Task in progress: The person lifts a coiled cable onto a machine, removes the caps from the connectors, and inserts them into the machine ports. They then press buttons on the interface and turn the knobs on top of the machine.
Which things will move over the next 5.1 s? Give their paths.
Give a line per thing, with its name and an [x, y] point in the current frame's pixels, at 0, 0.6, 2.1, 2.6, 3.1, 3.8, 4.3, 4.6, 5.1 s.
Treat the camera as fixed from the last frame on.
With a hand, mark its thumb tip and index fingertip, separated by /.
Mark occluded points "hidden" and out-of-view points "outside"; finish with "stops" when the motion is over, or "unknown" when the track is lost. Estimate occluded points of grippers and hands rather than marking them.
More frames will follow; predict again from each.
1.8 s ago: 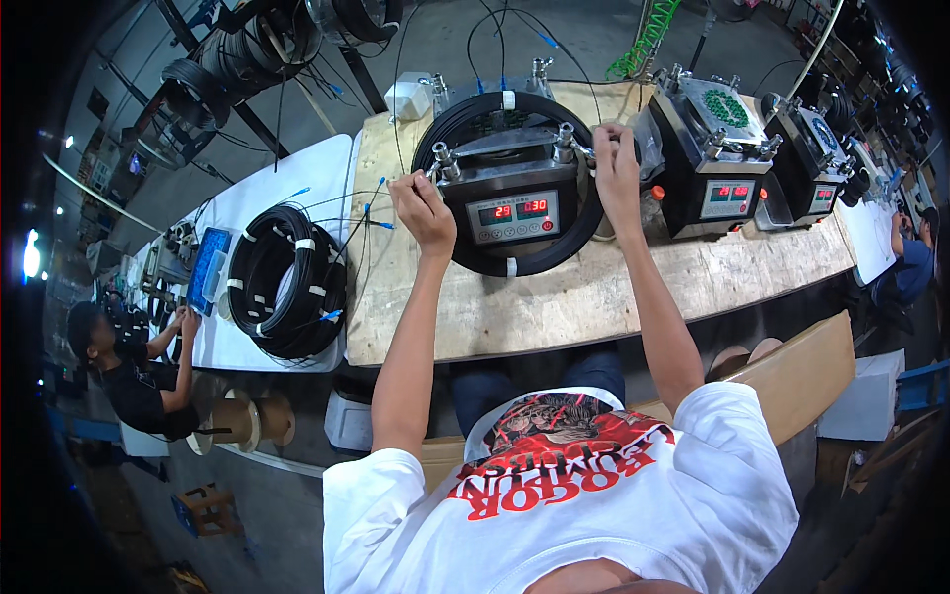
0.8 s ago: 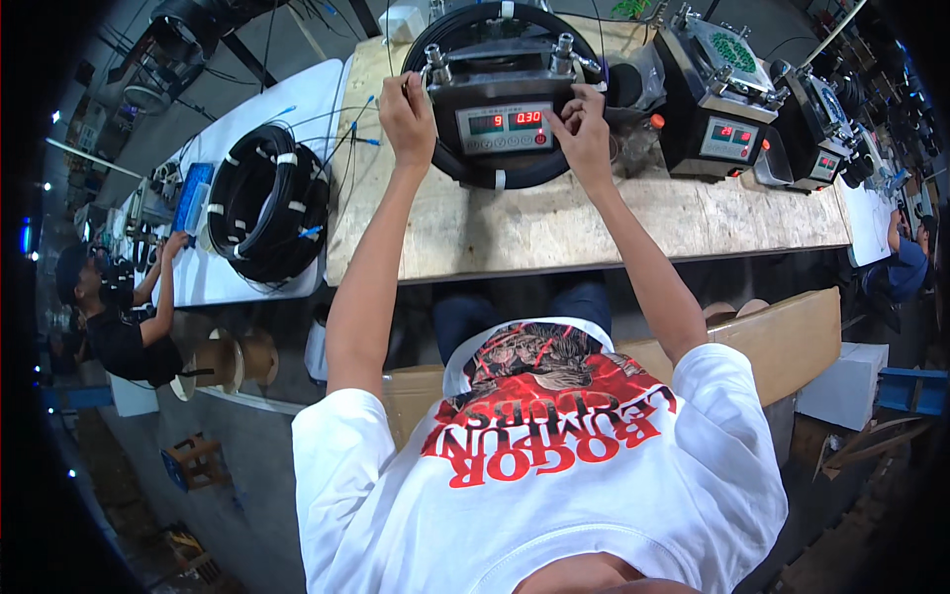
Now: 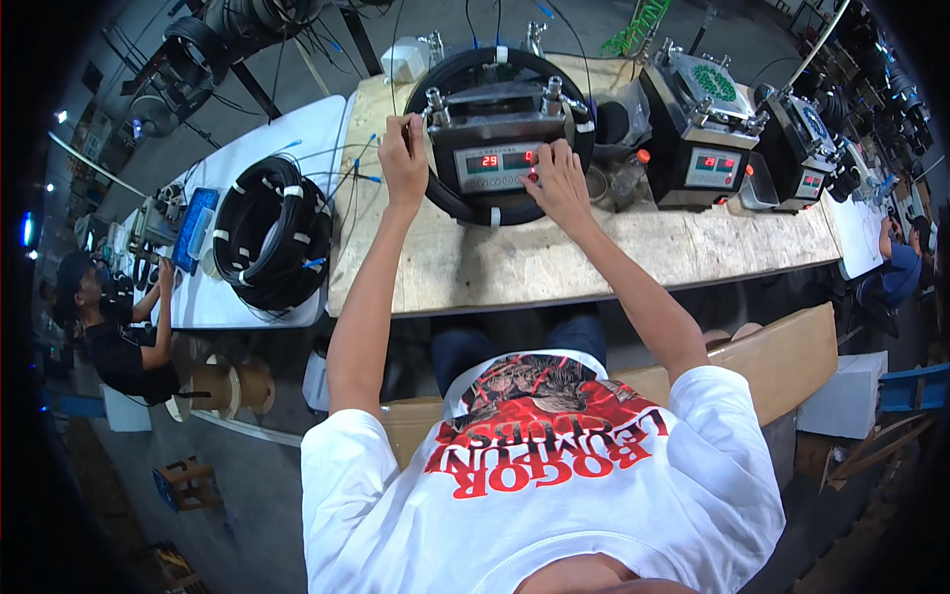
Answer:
left hand: [417, 119]/[412, 126] [421, 127]/[412, 128] [396, 132]/[394, 127] [408, 124]/[404, 124] [396, 52]/[413, 56] [417, 43]/[431, 43] [380, 44]/[391, 43] [433, 58]/[420, 43] [441, 57]/[425, 36]
right hand: [527, 179]/[540, 155] [573, 117]/[583, 110] [590, 96]/[591, 97] [574, 107]/[579, 111] [567, 31]/[561, 36] [550, 30]/[543, 46] [582, 20]/[574, 14] [538, 46]/[541, 29] [540, 41]/[543, 32]

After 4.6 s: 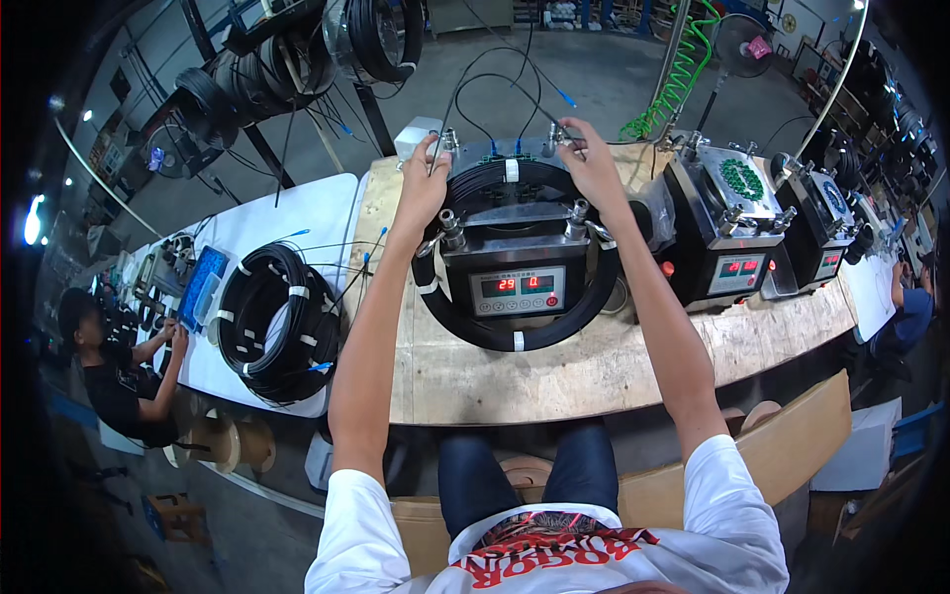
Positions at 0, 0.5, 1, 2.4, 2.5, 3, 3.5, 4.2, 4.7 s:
left hand: [446, 157]/[432, 136] [454, 153]/[438, 127] [450, 155]/[445, 132] [453, 152]/[448, 135] [458, 156]/[457, 134] [450, 157]/[450, 127] [453, 153]/[457, 127] [462, 152]/[474, 128] [461, 147]/[462, 129]

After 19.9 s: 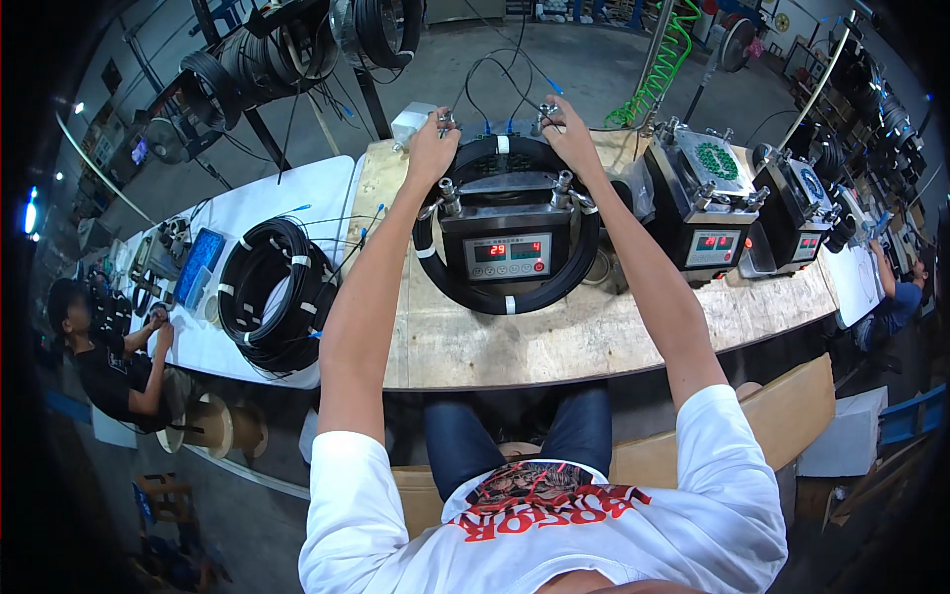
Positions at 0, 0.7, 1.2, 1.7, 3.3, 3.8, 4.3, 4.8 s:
left hand: [455, 132]/[445, 109] [453, 131]/[446, 107] [452, 133]/[445, 106] [457, 107]/[445, 104] [421, 99]/[439, 104] [413, 101]/[436, 110] [410, 102]/[437, 111] [420, 100]/[446, 112]
right hand: [545, 129]/[548, 98] [545, 129]/[548, 99] [542, 125]/[546, 101] [570, 97]/[552, 99] stops

